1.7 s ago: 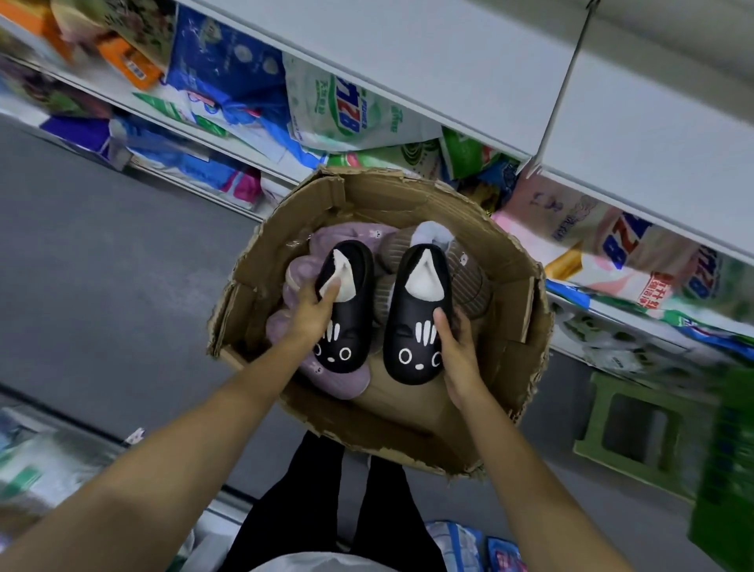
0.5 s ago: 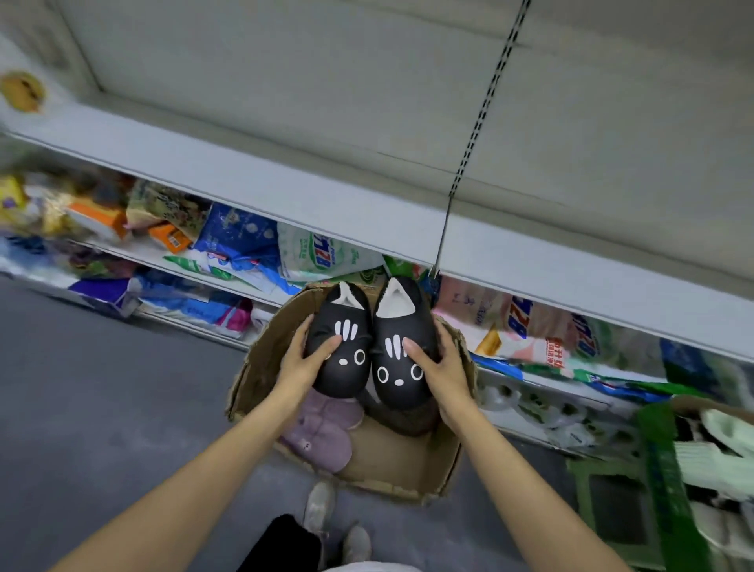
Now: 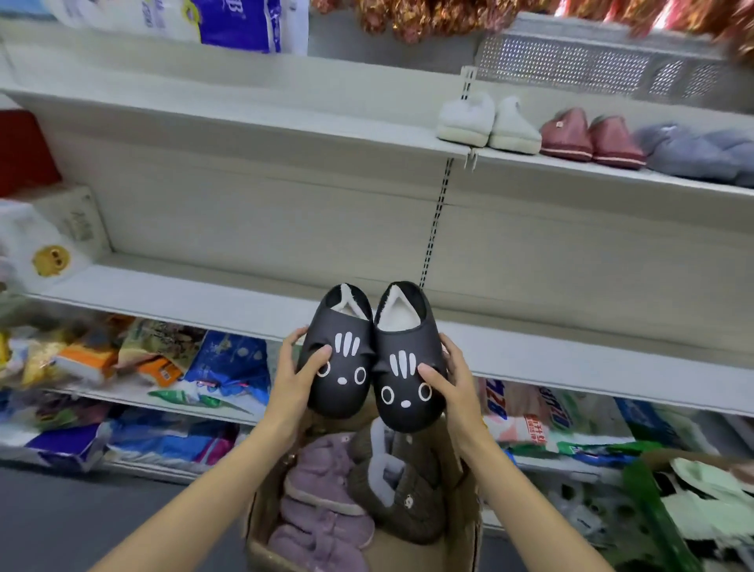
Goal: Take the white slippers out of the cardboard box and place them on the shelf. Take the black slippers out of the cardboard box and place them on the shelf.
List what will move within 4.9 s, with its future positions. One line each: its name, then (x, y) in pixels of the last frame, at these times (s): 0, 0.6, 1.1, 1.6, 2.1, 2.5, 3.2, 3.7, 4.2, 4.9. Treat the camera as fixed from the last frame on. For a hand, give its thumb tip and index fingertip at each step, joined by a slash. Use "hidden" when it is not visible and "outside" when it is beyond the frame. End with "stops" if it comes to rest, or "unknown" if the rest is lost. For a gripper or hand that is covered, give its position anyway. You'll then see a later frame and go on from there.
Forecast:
pair of black cat-face slippers: (373, 354) (352, 184) (350, 114) (353, 104) (364, 109) stops
pair of brown fleece-lined slippers: (397, 481) (397, 481) (397, 481) (397, 481) (397, 481) (397, 481) (397, 481) (397, 481) (397, 481) (396, 411)
left hand: (329, 349)/(314, 328) (286, 158)/(283, 148) (300, 66)/(297, 79) (324, 71)/(325, 96) (335, 80)/(330, 94) (333, 85)/(323, 79) (369, 237)/(371, 216) (356, 382)/(356, 361) (367, 479)/(362, 467) (392, 446)/(391, 447)
right hand: (414, 369)/(431, 337) (401, 181)/(426, 164) (396, 90)/(403, 101) (380, 83)/(391, 102) (393, 85)/(400, 112) (396, 91)/(406, 109) (394, 238)/(395, 213) (392, 385)/(391, 362) (403, 480)/(406, 464) (415, 474)/(427, 457)

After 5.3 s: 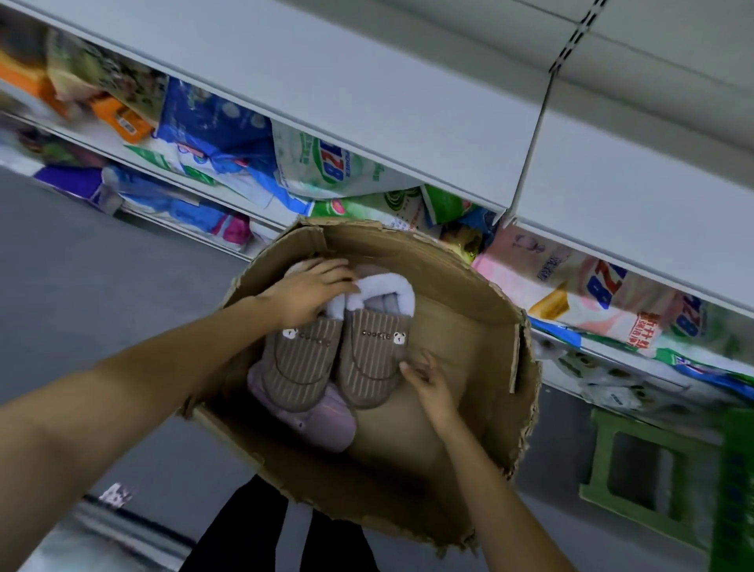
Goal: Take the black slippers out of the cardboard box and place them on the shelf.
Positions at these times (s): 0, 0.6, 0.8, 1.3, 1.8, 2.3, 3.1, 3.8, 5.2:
pair of brown fleece-lined slippers: (338, 342) (338, 332) (338, 335) (360, 334) (341, 284) hidden hidden hidden hidden
left hand: (329, 306)/(356, 289) (290, 339)/(270, 324) (294, 333)/(277, 321) (300, 330)/(286, 307) (193, 278)/(181, 219) unknown
right hand: (400, 365)/(417, 348) (378, 350)/(387, 335) (373, 359)/(386, 339) (399, 362)/(424, 332) (414, 366)/(475, 310) unknown

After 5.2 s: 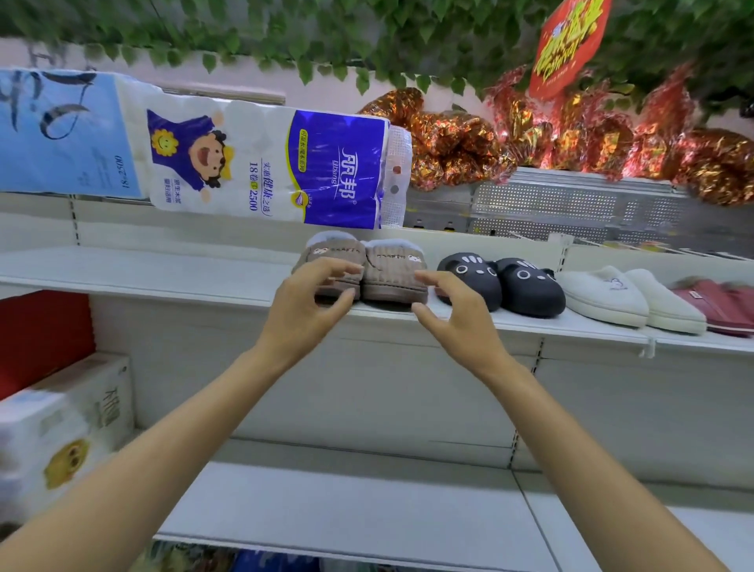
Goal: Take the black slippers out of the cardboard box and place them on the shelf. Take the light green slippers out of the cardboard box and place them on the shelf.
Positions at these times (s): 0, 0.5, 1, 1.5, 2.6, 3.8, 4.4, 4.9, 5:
pair of lilac bunny slippers: outside outside outside outside outside outside (423, 555) (271, 461) (233, 447)
left hand: (350, 292)/(358, 274) (471, 464)/(467, 427) outside outside outside outside outside/(353, 545) (172, 511)/(182, 440) (118, 495)/(141, 422)
right hand: (416, 306)/(417, 276) (497, 468)/(489, 422) outside outside outside outside outside/(507, 530) (310, 503)/(348, 444) (261, 490)/(308, 433)

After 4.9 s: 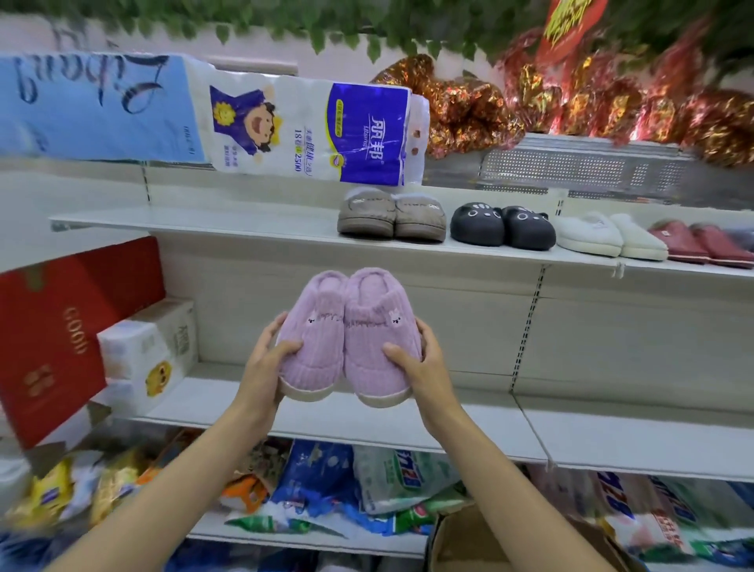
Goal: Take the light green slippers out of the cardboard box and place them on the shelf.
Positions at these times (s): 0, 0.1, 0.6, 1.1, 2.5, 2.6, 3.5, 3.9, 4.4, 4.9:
pair of lilac bunny slippers: (346, 336) (317, 326) (254, 271) (267, 223) (276, 208) (295, 212) stops
left hand: (302, 343)/(294, 315) (271, 333)/(269, 301) (207, 276)/(212, 253) (226, 216)/(224, 199) (250, 199)/(257, 190) (253, 202)/(262, 189) (456, 419)/(464, 395) (513, 509)/(519, 487) outside outside
right hand: (382, 345)/(401, 319) (352, 336)/(375, 311) (284, 281)/(313, 258) (297, 229)/(308, 214) (300, 213)/(304, 200) (293, 217)/(301, 196) (484, 434)/(493, 405) (545, 517)/(544, 484) outside outside

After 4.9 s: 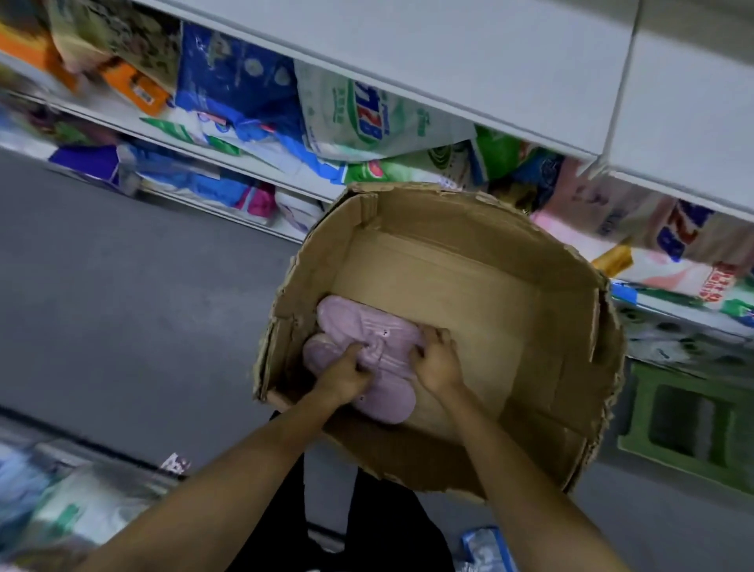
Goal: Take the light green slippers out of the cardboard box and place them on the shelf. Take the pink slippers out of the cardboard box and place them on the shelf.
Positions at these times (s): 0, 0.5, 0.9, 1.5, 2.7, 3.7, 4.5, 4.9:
pair of lilac bunny slippers: (368, 356) (407, 294) (406, 298) (413, 298) hidden hidden hidden hidden
left hand: (372, 371)/(367, 346) (396, 319)/(408, 309) (372, 311)/(361, 292) (386, 294)/(369, 275) unknown
right hand: (414, 348)/(422, 326) (432, 356)/(439, 346) (438, 327)/(442, 318) (447, 308)/(457, 296) unknown

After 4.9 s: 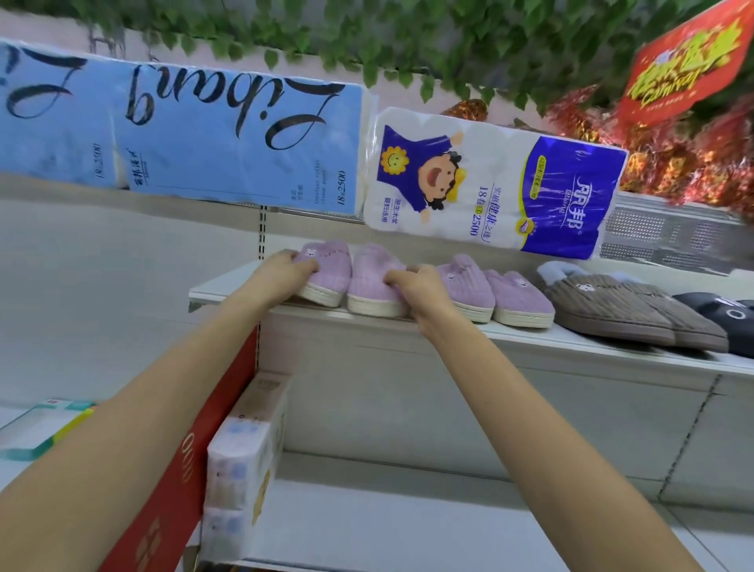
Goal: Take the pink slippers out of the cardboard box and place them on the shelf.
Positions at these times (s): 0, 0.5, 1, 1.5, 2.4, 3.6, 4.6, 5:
left hand: (319, 261)/(307, 265) (330, 266)/(315, 275) (358, 258)/(363, 239) (530, 404)/(540, 372) outside outside outside outside
right hand: (381, 277)/(392, 279) (383, 276)/(392, 281) (402, 271)/(416, 245) (580, 411)/(581, 373) outside outside outside outside

